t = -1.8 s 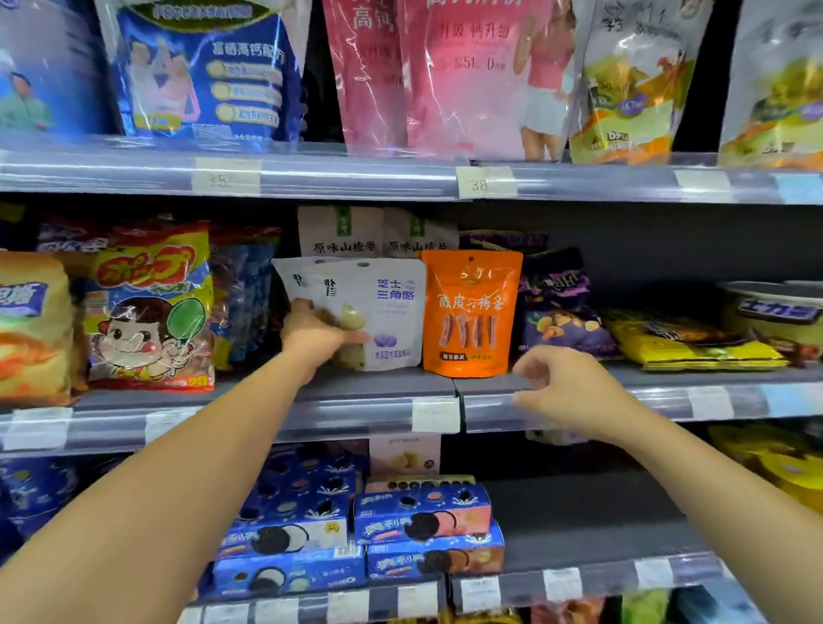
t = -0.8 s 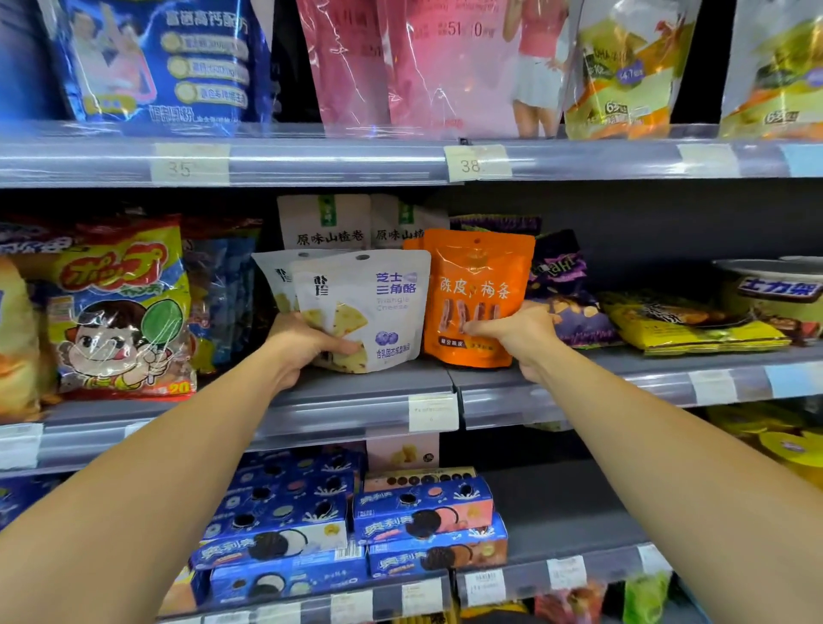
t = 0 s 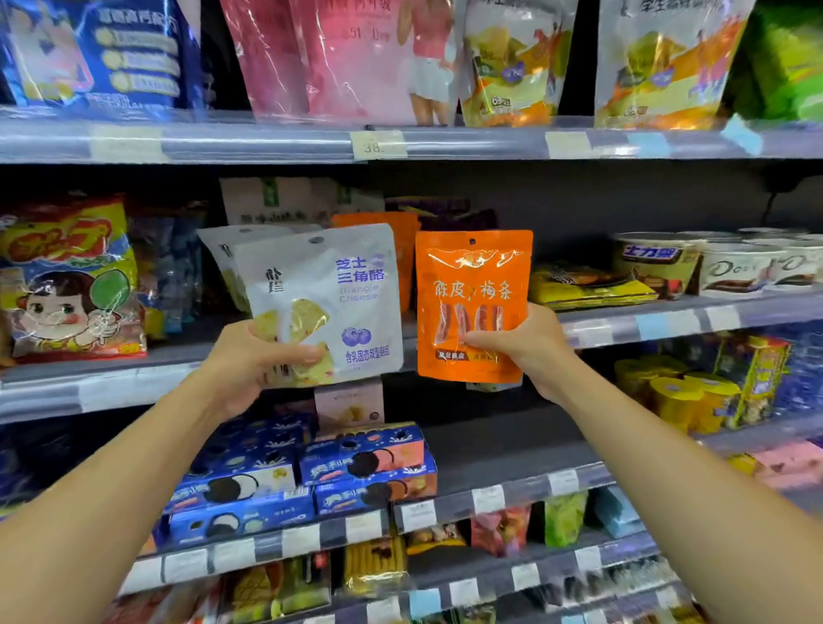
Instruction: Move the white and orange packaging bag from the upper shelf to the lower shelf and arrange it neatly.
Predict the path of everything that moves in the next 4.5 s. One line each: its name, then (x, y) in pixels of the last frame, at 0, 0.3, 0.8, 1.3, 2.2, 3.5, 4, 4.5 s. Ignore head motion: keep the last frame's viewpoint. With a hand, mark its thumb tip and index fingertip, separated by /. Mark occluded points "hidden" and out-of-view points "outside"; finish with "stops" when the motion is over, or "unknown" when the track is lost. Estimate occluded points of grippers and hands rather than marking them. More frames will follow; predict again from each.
white cheese snack pouch: (325, 306) (441, 403) (573, 556) (570, 463) (511, 390) (510, 375) (506, 374) (502, 372)
orange plum snack pouch: (472, 306) (593, 405) (746, 552) (691, 464) (569, 365) stops
left hand: (321, 363)/(317, 332) (432, 457)/(421, 420) (575, 617)/(545, 575) (575, 504)/(545, 475) (513, 413)/(498, 397) (509, 404)/(499, 387) (504, 404)/(490, 384) (499, 402)/(490, 384)
right hand: (459, 331)/(480, 303) (577, 439)/(587, 407) (728, 589)/(710, 540) (678, 486)/(674, 459) (563, 377)/(570, 364) (570, 380)/(579, 363) stops

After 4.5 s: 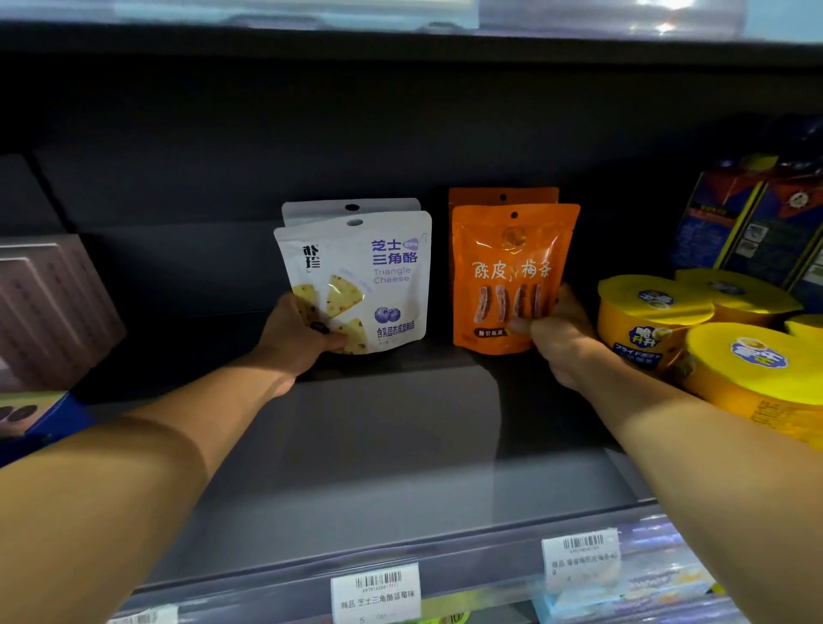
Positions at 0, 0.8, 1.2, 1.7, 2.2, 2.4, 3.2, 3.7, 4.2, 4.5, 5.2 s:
left hand: (349, 343)/(341, 307) (294, 329)/(315, 319) (292, 327)/(311, 314) (317, 371)/(303, 351) unknown
right hand: (504, 321)/(534, 285) (411, 340)/(409, 318) (411, 332)/(419, 305) (399, 375)/(407, 349) outside/(337, 619) unknown

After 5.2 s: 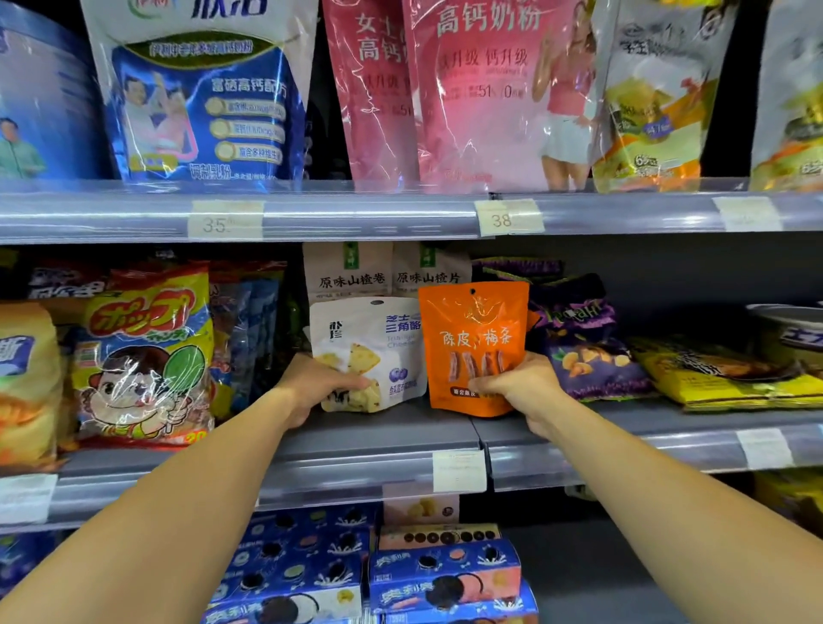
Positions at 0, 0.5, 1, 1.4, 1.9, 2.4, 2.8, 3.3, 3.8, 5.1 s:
white cheese snack pouch: (368, 354) (378, 348) (522, 459) outside outside (712, 623) (719, 579) (694, 555) (679, 548) (609, 482)
orange plum snack pouch: (473, 349) (507, 351) (732, 482) outside outside outside (728, 488) (712, 480) (713, 479) (745, 489)
left hand: (376, 388)/(354, 365) (374, 392)/(373, 372) (531, 528)/(511, 493) outside outside outside outside/(685, 586) (747, 601)/(669, 568) (734, 597)/(650, 557) (610, 512)/(591, 488)
right hand: (464, 386)/(481, 356) (492, 394)/(512, 364) (718, 553)/(708, 486) outside outside outside (724, 518)/(722, 492) (715, 511)/(722, 499) (704, 513)/(718, 498) (763, 590)/(738, 569)

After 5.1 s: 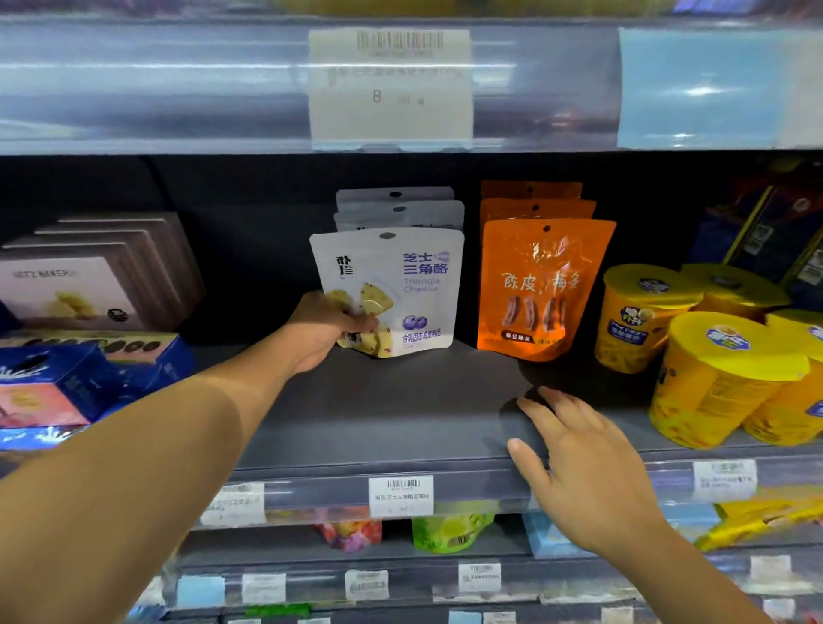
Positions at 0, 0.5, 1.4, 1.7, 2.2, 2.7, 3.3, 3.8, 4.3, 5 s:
left hand: (378, 329)/(372, 299) (387, 325)/(381, 295) (136, 487)/(177, 392) unknown
right hand: (515, 435)/(522, 406) (514, 435)/(523, 411) (393, 493)/(399, 419) unknown

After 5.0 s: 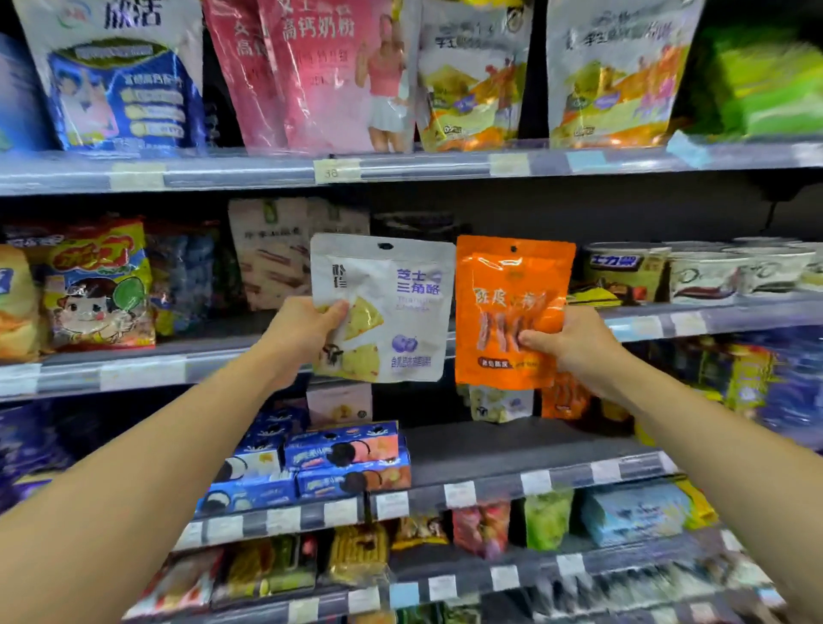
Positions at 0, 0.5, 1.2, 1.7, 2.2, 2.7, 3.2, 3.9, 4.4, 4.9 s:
white cheese snack pouch: (382, 309) (517, 472) (545, 488) (532, 436) (516, 411) (510, 407) (509, 404) stops
orange plum snack pouch: (511, 313) (711, 477) (690, 521) (631, 428) (585, 404) (578, 399) stops
left hand: (347, 300)/(353, 305) (467, 467)/(470, 468) (509, 481)/(507, 483) (504, 444)/(514, 443) (489, 420)/(495, 413) (487, 415)/(488, 408) (489, 413)/(487, 405) (497, 407)/(497, 403) (493, 413)/(494, 408) (494, 420)/(479, 414)
right hand: (513, 333)/(513, 321) (735, 507)/(751, 500) (715, 532)/(705, 528) (644, 435)/(645, 432) (598, 409)/(597, 405) (589, 399)/(590, 398) (596, 439)/(604, 425) (597, 464)/(594, 452) stops

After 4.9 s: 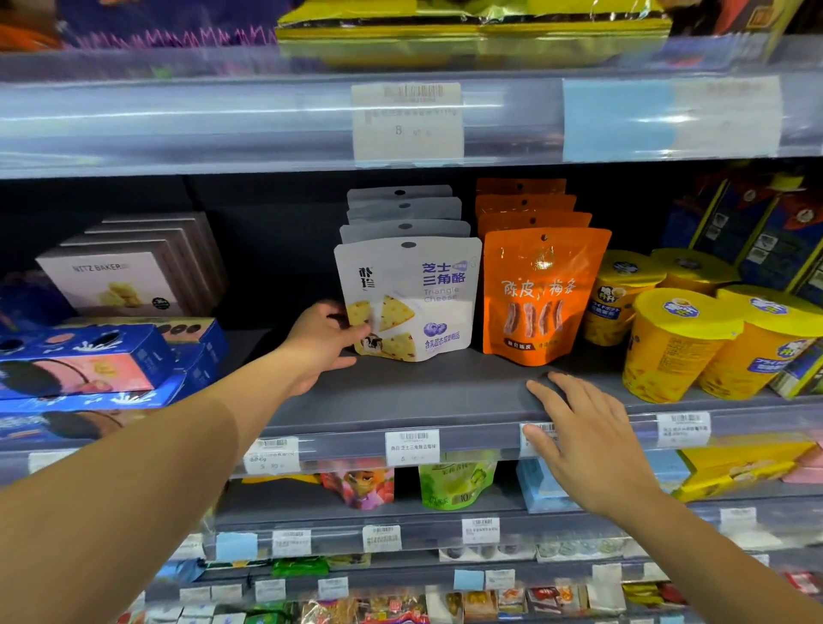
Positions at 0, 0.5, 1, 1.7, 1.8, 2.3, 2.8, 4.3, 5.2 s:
left hand: (370, 328)/(356, 313) (293, 418)/(291, 377) outside outside outside outside outside outside outside
right hand: (528, 422)/(535, 393) (484, 421)/(496, 372) (83, 397)/(133, 261) outside outside (6, 18)/outside outside unknown

